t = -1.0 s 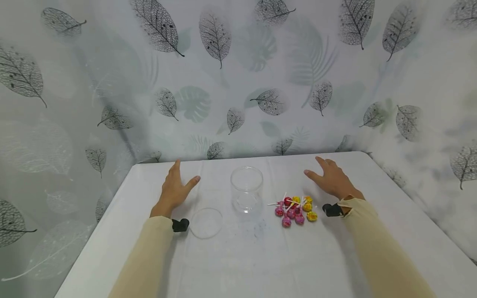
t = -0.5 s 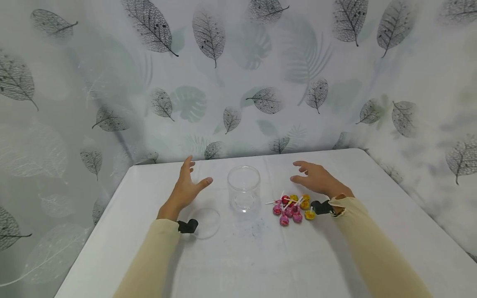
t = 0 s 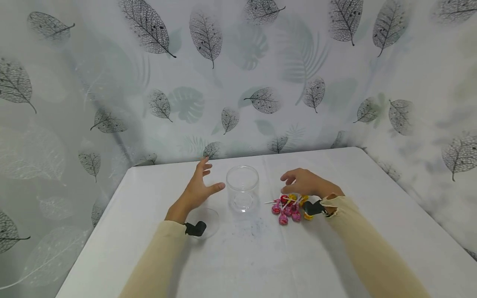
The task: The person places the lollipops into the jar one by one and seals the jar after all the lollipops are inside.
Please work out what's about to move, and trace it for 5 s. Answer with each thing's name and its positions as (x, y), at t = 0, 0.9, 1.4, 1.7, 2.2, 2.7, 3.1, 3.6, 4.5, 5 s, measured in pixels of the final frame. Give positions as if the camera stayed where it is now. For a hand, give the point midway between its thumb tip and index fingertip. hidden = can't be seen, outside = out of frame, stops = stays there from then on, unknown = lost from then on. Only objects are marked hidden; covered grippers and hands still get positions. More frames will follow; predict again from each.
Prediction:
pink lollipop: (276, 209) (276, 209) (276, 209) (276, 209) (273, 211) (271, 210) (272, 201) (270, 194) (268, 177) (258, 176)
left hand: (218, 171) (241, 179) (243, 180) stops
right hand: (283, 186) (281, 194) (279, 197) (279, 199) (278, 202) (277, 202) (278, 193) (278, 187) (278, 172) (269, 171)

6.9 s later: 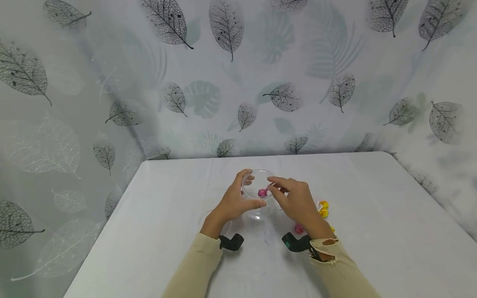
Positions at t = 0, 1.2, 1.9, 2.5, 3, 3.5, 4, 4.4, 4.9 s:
pink lollipop: (262, 193) (266, 204) stops
pink lollipop: (305, 218) (305, 218) (305, 218) (305, 218) (305, 217) (307, 214) (303, 204) (301, 195) (298, 186)
right hand: (271, 184) (306, 179) (313, 206) (312, 214) (312, 214) (312, 209) (311, 200) (309, 193) (307, 185)

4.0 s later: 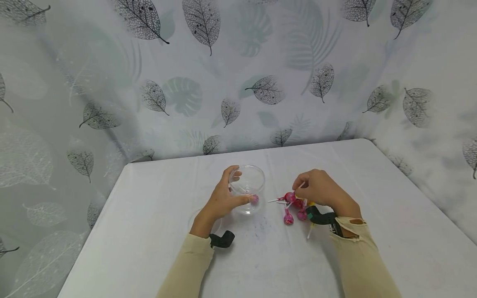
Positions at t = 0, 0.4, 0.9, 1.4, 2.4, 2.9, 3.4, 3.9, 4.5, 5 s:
pink lollipop: (290, 197) (288, 188) (284, 179) (281, 173) (270, 170) (264, 173) (259, 180) (258, 187) (251, 210) (251, 210)
right hand: (297, 192) (296, 185) (293, 178) (291, 171) (282, 169) (275, 173) (269, 178) (265, 184) (269, 177) (294, 170)

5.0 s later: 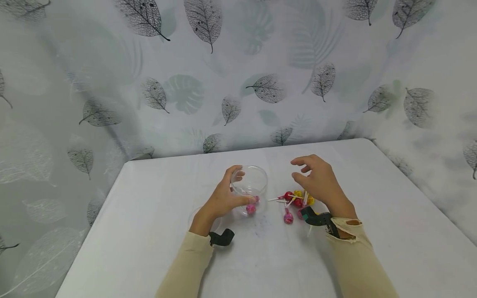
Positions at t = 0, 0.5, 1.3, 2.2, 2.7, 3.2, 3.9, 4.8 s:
pink lollipop: (301, 214) (301, 214) (301, 214) (300, 217) (298, 213) (296, 213) (296, 212) (286, 190)
right hand: (295, 169) (305, 185) (307, 199) (305, 203) (304, 203) (304, 203) (304, 202) (297, 183)

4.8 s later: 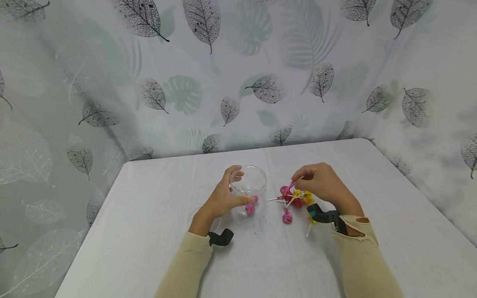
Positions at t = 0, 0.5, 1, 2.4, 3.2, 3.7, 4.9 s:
pink lollipop: (285, 190) (278, 179) (271, 175) (258, 180) (255, 187) stops
right hand: (296, 183) (290, 173) (285, 171) (272, 177) (266, 182) (265, 184) (294, 188)

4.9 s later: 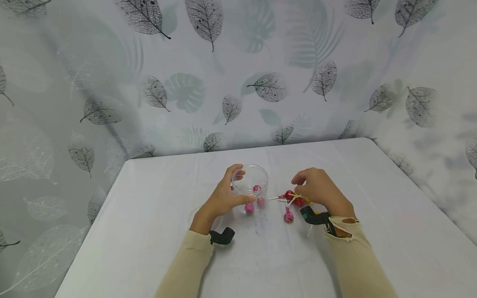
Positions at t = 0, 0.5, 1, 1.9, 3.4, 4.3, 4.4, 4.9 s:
yellow lollipop: hidden hidden hidden hidden (306, 185) (295, 172) (293, 171) (286, 170)
right hand: (296, 188) (302, 196) (304, 197) (309, 194) (311, 184) (302, 170) (301, 170) (294, 168)

